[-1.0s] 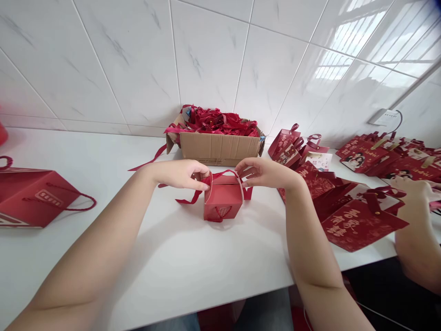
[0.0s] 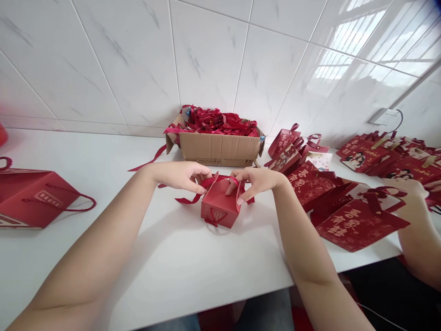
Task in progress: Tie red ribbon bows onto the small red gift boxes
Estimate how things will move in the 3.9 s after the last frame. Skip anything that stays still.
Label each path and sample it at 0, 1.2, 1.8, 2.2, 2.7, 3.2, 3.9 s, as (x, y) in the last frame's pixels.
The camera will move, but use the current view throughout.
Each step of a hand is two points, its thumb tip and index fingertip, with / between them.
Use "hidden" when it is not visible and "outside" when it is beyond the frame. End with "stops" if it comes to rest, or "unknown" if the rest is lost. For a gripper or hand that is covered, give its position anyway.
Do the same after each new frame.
red satin ribbon: (212, 181) (212, 177) (213, 186) (217, 189) (218, 186) (223, 178) (224, 166)
left hand: (207, 193)/(206, 191) (210, 172)/(206, 178) (219, 200)/(206, 189) (222, 202)/(218, 193) (223, 202)/(220, 190) (225, 191)/(218, 180) (227, 192)/(221, 186)
right hand: (239, 206)/(227, 196) (229, 202)/(215, 184) (229, 207)/(216, 193) (227, 207)/(216, 183) (242, 199)/(246, 203) (229, 165)/(237, 184) (228, 167)/(231, 177)

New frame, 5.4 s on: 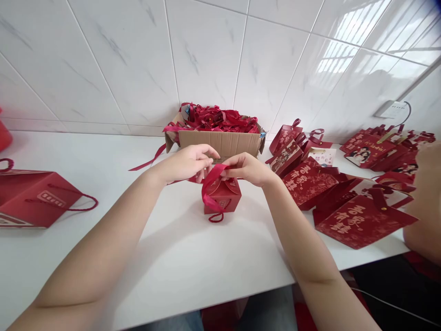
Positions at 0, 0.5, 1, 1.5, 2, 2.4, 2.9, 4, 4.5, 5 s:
red satin ribbon: (212, 177) (222, 178) (225, 171) (223, 171) (221, 173) (218, 173) (216, 169) (231, 181) (229, 182) (227, 181)
left hand: (214, 164)/(219, 161) (227, 168)/(226, 169) (220, 153)/(214, 154) (208, 169)/(202, 169) (198, 168)/(190, 170) (210, 161)/(201, 166) (200, 156)/(192, 161) (223, 188)/(215, 187) (214, 190)/(206, 186) (213, 189)/(205, 185)
right hand: (222, 174)/(218, 175) (234, 166)/(229, 167) (227, 165)/(228, 164) (230, 166)/(231, 168) (239, 176)/(236, 176) (219, 175)/(218, 170) (215, 181)/(221, 177) (237, 178)/(232, 178) (238, 179)/(226, 181) (244, 180)/(229, 181)

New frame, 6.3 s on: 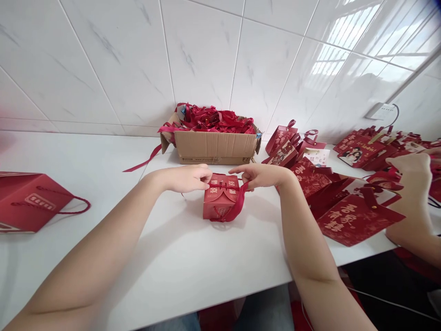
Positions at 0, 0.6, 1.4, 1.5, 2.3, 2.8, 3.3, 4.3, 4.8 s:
red satin ribbon: (227, 188) (225, 183) (225, 183) (225, 183) (226, 187) (227, 185) (226, 188) (235, 198) (236, 200)
left hand: (209, 188)/(202, 189) (200, 160)/(196, 156) (189, 148)/(208, 120) (193, 143)/(193, 107) (215, 184)/(212, 188) (216, 183)/(216, 186) (218, 180)/(214, 184) (217, 175)/(215, 182) (218, 183)/(216, 187)
right hand: (244, 190)/(228, 174) (254, 139)/(249, 143) (282, 120)/(267, 125) (287, 119)/(277, 112) (236, 189)/(239, 191) (236, 189)/(232, 187) (229, 191)/(227, 186) (220, 198)/(227, 181) (220, 198)/(226, 183)

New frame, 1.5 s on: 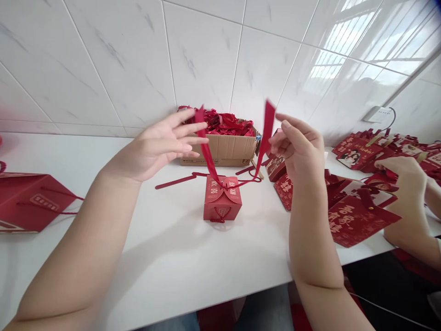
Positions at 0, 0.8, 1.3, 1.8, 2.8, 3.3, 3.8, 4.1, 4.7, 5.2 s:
red satin ribbon: (225, 184) (226, 188) (227, 186) (226, 189) (234, 198) (236, 201) (232, 197) (232, 197) (222, 186) (218, 182)
left hand: (195, 145)/(194, 111) (215, 185)/(213, 189) (216, 184)/(216, 187) (218, 181)/(214, 185) (217, 176)/(215, 183) (218, 184)/(217, 188) (217, 180)/(215, 183) (217, 185)/(214, 188) (211, 182)/(213, 184) (208, 181)/(208, 182)
right hand: (284, 122)/(275, 115) (236, 190)/(238, 192) (236, 189)/(232, 188) (229, 192)/(227, 187) (220, 198)/(227, 182) (220, 199)/(226, 184) (220, 200)/(229, 184) (220, 199)/(229, 183) (221, 198)/(226, 184) (222, 197)/(230, 189)

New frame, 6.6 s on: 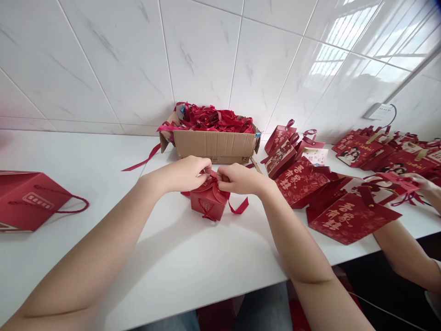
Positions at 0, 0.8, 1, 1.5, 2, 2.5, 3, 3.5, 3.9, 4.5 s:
red satin ribbon: (214, 181) (216, 181) (215, 181) (215, 183) (214, 183) (216, 183) (217, 183) (217, 183) (215, 182) (203, 184)
left hand: (206, 179)/(206, 179) (206, 179)/(206, 180) (205, 178)/(206, 179) (202, 182)/(201, 184) (200, 180)/(197, 182) (200, 186)/(196, 187) (198, 176)/(182, 182) (174, 146)/(170, 145) (161, 121)/(150, 111) (159, 117)/(151, 105)
right hand: (223, 185)/(227, 185) (222, 190)/(220, 178) (224, 189)/(219, 177) (226, 190)/(213, 180) (229, 192)/(215, 180) (234, 189)/(229, 179) (230, 180)/(255, 187) (253, 148)/(264, 162) (268, 130)/(274, 131) (245, 153)/(246, 156)

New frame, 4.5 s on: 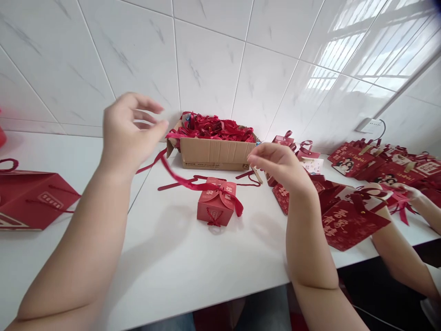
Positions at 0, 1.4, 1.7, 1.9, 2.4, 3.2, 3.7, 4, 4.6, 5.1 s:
small red gift box: (216, 202) (216, 202) (222, 222) stops
red satin ribbon: (210, 187) (226, 207) (231, 208) (235, 203) (230, 201) (225, 198) (230, 204) stops
left hand: (176, 127)/(170, 117) (212, 202)/(202, 205) (215, 205)/(204, 209) (216, 207)/(206, 213) (220, 196)/(220, 191) (224, 200)/(223, 195) (220, 206)/(218, 207) (220, 203)/(222, 203) (221, 205)/(227, 210) (218, 188)/(209, 184)
right hand: (249, 160)/(249, 163) (248, 208)/(249, 213) (239, 203)/(234, 197) (238, 195)/(235, 186) (233, 202)/(229, 196) (225, 203)/(224, 199) (232, 201)/(228, 195) (232, 199)/(231, 200) (229, 203)/(227, 203) (226, 201)/(227, 210)

